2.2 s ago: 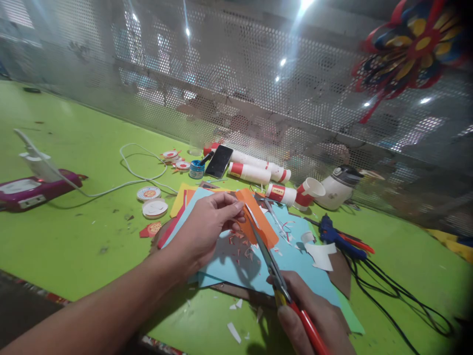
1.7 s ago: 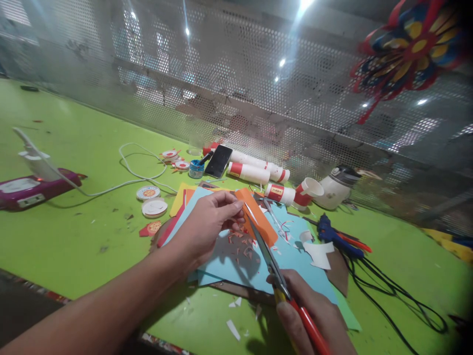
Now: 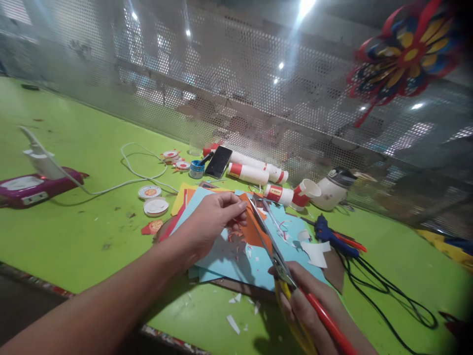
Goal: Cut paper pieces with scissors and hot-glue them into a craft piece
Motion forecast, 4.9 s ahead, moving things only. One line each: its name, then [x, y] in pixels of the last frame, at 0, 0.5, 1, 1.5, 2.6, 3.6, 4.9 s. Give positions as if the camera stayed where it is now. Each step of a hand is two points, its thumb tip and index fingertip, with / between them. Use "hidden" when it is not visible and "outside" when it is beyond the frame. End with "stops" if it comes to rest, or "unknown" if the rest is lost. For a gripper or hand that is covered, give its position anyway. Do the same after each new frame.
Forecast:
red and yellow handled scissors: [283, 269] [284, 263] [285, 258] [282, 257] stops
right hand: [293, 295]/[272, 281] [287, 283]/[272, 272] [288, 279]/[272, 264] [282, 276]/[270, 260] [285, 274]/[272, 261] [283, 273]/[270, 258] [290, 272]/[271, 261]

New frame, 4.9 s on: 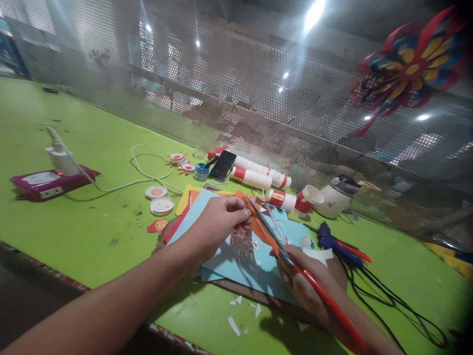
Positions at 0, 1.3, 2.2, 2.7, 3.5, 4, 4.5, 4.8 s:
red and yellow handled scissors: [285, 256] [290, 259] [292, 254] [283, 248] [270, 253] [290, 249] [291, 246] [290, 245]
large orange paper sheet: [262, 227] [264, 229] [261, 230] [266, 242] [259, 234] [263, 246] stops
narrow orange paper cutout: hidden hidden hidden [241, 197] [235, 210] hidden hidden hidden
left hand: [255, 213]/[253, 221] [259, 216]/[254, 223] [259, 218]/[254, 224] [232, 183]/[229, 185] [238, 204]/[235, 197] [244, 231]/[247, 230] [254, 249]/[251, 256] [254, 253]/[249, 253]
right hand: [292, 274]/[274, 264] [298, 281]/[284, 273] [294, 265]/[286, 266] [277, 253]/[281, 247] [268, 258]/[270, 249] [289, 252]/[293, 245] stops

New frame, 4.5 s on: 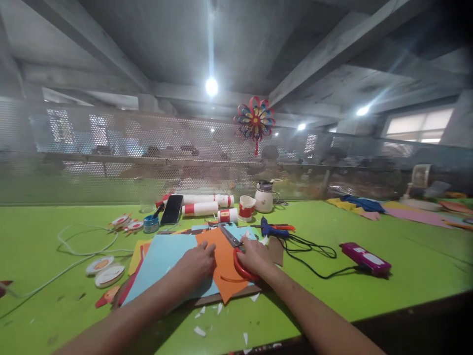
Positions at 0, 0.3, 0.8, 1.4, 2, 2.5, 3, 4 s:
large orange paper sheet: [224, 261] [224, 260] [212, 251] [138, 337] [137, 295] [162, 343] [146, 310] [191, 308]
stack of blue paper sheets on brown cardboard: [198, 258] [198, 258] [198, 258] [198, 258] [206, 249] [205, 249] [203, 251] [203, 254]
left hand: [210, 265]/[210, 273] [212, 269]/[209, 272] [191, 241]/[191, 247] [85, 316]/[93, 326] [71, 311]/[98, 295] [92, 353]/[121, 333] [86, 302]/[118, 289] [161, 312]/[165, 307]
right hand: [241, 252]/[243, 245] [241, 252]/[243, 245] [240, 252]/[242, 244] [192, 309]/[195, 290] [200, 276]/[199, 266] [201, 270]/[201, 262] [200, 273]/[199, 265] [200, 275]/[199, 268]

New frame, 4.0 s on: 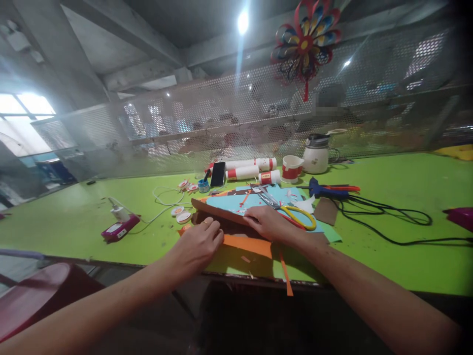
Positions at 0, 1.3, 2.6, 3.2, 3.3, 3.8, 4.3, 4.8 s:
large orange paper sheet: [238, 243] [237, 238] [249, 246] stops
narrow orange paper cutout: hidden hidden [229, 207] [240, 202] [239, 205] [249, 208] stops
stack of blue paper sheets on brown cardboard: [244, 206] [244, 208] [246, 220] stops
left hand: [216, 240]/[219, 238] [217, 237]/[220, 233] [235, 198]/[239, 187] [236, 189]/[236, 182] [232, 190]/[234, 179] [245, 209]/[251, 212] [246, 207]/[249, 211] [245, 206]/[250, 208]
right hand: [243, 222]/[242, 217] [243, 225]/[247, 226] [242, 211]/[246, 219] [237, 211]/[246, 222] [238, 213]/[247, 225] [247, 208]/[256, 218] [249, 201]/[252, 209] [250, 204]/[251, 209]

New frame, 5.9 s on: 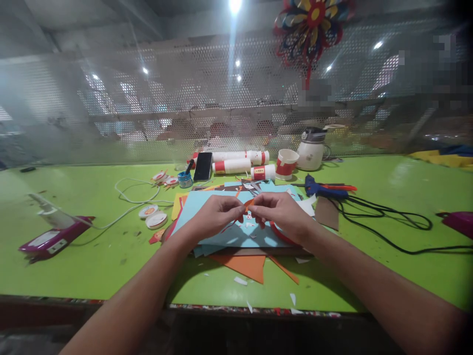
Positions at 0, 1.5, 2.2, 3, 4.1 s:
narrow orange paper cutout: [248, 209] [255, 204] [241, 215] [242, 222] [207, 182]
left hand: [247, 208]/[244, 221] [234, 215]/[230, 218] [252, 209]/[246, 219] [242, 197]/[251, 218] [208, 177]/[206, 178]
right hand: [248, 209]/[253, 214] [262, 184]/[268, 197] [264, 182]/[260, 195] [255, 216]/[257, 220] [245, 229]/[238, 220]

